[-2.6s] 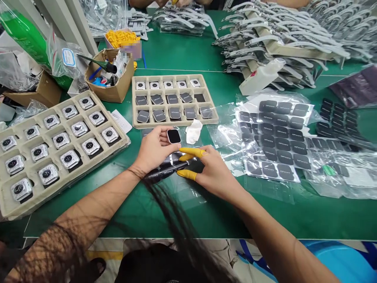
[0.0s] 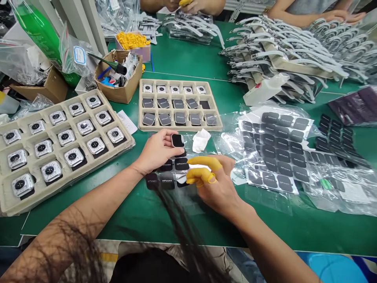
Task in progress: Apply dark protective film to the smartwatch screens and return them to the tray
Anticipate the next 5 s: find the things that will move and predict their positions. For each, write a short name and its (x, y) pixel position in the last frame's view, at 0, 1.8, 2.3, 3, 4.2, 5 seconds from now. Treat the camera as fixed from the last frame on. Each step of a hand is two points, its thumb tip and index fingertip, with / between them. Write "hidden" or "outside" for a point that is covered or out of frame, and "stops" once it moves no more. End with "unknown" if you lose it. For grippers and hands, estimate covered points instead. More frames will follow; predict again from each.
square smartwatch body: (177, 141) (184, 153) (184, 152) (184, 153) (181, 146) (179, 143)
clear sheet of dark films: (168, 175) (173, 166) stops
dark protective film: (183, 180) (184, 153) (184, 153) (185, 152) (182, 145) (180, 142)
left hand: (183, 153)/(178, 137) (184, 165)/(188, 147) (185, 165)/(188, 147) (185, 165)/(188, 147) (185, 159)/(184, 140) (194, 155)/(180, 137)
right hand: (197, 168)/(187, 177) (186, 150)/(184, 149) (184, 149)/(187, 150) (184, 148)/(185, 150) (182, 143)/(185, 140) (177, 142)/(186, 142)

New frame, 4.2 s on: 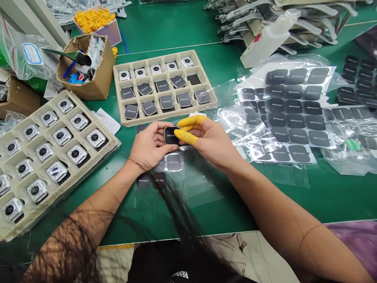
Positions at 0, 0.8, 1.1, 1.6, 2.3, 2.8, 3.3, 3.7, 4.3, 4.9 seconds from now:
square smartwatch body: (171, 136) (168, 133) (167, 132) (168, 132) (170, 133) (170, 134) (170, 134) (171, 134) (168, 132) (151, 115)
dark protective film: (172, 135) (168, 132) (167, 131) (168, 132) (170, 134) (170, 134) (170, 134) (171, 134) (168, 132) (151, 115)
left hand: (178, 150)/(173, 129) (186, 144)/(168, 126) (185, 143)/(167, 126) (186, 144)/(167, 127) (174, 145)/(171, 127) (173, 147)/(172, 127) (173, 147)/(172, 128) (174, 147)/(172, 127) (178, 147)/(168, 127) (171, 123)/(150, 106)
right hand: (170, 133)/(174, 128) (162, 134)/(175, 131) (164, 135)/(179, 122) (164, 132)/(176, 130) (164, 130)/(178, 130) (164, 128)/(178, 130) (164, 129)/(177, 131) (163, 129)/(177, 130) (167, 140)/(168, 122) (156, 139)/(153, 127)

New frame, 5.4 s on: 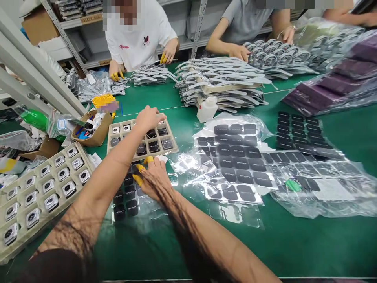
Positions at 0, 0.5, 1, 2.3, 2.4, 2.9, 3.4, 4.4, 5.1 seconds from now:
square smartwatch body: (146, 145) (163, 134) stops
square smartwatch body: (152, 137) (143, 155) (133, 176) (136, 179) (135, 179) (137, 175) (137, 173) (141, 176) (143, 178)
small white cloth: (162, 159) (162, 159) (162, 159) (141, 177) (137, 177) (150, 164) (147, 165) stops
dark protective film: (146, 145) (163, 134) stops
left hand: (168, 122)/(159, 118) (159, 123)/(155, 111) (141, 192)/(134, 173) (141, 193)/(138, 173) (142, 193)/(137, 174) (142, 188)/(138, 171) (140, 186)/(136, 170) (143, 189)/(142, 172) (141, 190)/(142, 174)
right hand: (134, 175)/(137, 171) (144, 165)/(140, 159) (134, 176)/(130, 175) (140, 174)/(140, 178) (141, 174)/(140, 176) (150, 172)/(147, 168) (144, 198)/(138, 191) (127, 181)/(143, 176) (128, 179)/(145, 175)

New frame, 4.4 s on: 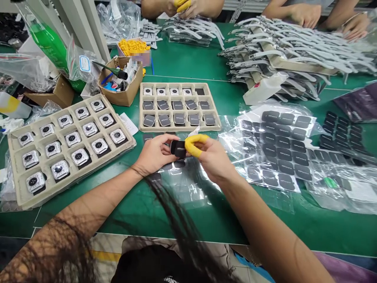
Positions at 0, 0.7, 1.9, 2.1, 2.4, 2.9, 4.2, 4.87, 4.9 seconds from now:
right hand: (180, 148)/(188, 147) (174, 147)/(185, 146) stops

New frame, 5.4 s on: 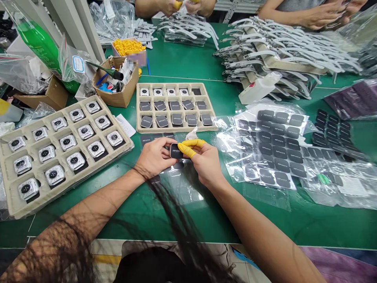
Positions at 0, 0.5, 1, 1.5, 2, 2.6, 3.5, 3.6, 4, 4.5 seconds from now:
square smartwatch body: (176, 151) (175, 148) (174, 145) (189, 105) (197, 92) stops
square smartwatch body: (184, 92) (184, 92) (184, 92) (184, 92) (178, 111) (169, 141) (171, 145) (171, 144) (175, 149) (169, 137)
small white cloth: (191, 134) (191, 134) (191, 134) (191, 134) (191, 134) (191, 134) (191, 134) (189, 138) (184, 149) (199, 136)
dark protective film: (177, 151) (175, 148) (174, 145) (189, 105) (197, 92) stops
left hand: (173, 162)/(177, 146) (175, 161)/(176, 145) (183, 161)/(172, 142) (187, 115)/(182, 103) (192, 90)/(182, 91) (184, 145)/(164, 133) (182, 160)/(169, 141) (182, 161)/(169, 140) (184, 166)/(174, 147) (183, 156)/(166, 135)
right hand: (171, 146)/(181, 147) (183, 143)/(186, 134) (168, 160)/(166, 145) (154, 164)/(150, 155) (153, 162)/(148, 156) (174, 146)/(171, 139) (193, 135)/(194, 132) (186, 140)/(183, 140) (177, 145)/(172, 146) (160, 179)/(155, 172)

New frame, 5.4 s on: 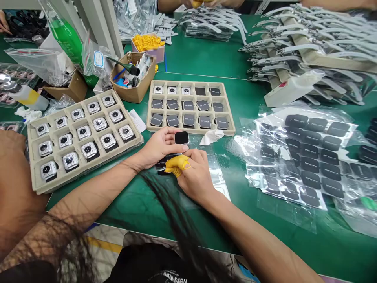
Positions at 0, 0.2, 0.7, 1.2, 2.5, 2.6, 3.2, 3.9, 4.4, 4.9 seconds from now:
square smartwatch body: (181, 138) (184, 141) (189, 156) (189, 157) (181, 139) (181, 121) (201, 88) stops
square smartwatch body: (186, 90) (186, 90) (186, 90) (186, 90) (186, 90) (186, 90) (187, 108) (188, 132) (192, 147) (191, 147)
clear sheet of dark films: (168, 166) (180, 167) stops
dark protective film: hidden (186, 191) (192, 157) (190, 157) (181, 139) (181, 121) (201, 88) stops
left hand: (192, 154)/(179, 134) (194, 160)/(182, 138) (188, 168)/(191, 151) (189, 168)/(191, 153) (192, 154)/(177, 133) (192, 132)/(178, 114) (196, 92)/(182, 88) (190, 134)/(180, 116) (205, 169)/(185, 131) (199, 165)/(190, 142)
right hand: (179, 163)/(167, 169) (186, 168)/(187, 177) (186, 145)/(194, 150) (183, 147)/(191, 151) (180, 148)/(186, 160) (176, 151)/(186, 162) (174, 156)/(176, 162) (192, 141)/(192, 130) (189, 146)/(185, 142) (220, 133)/(221, 134)

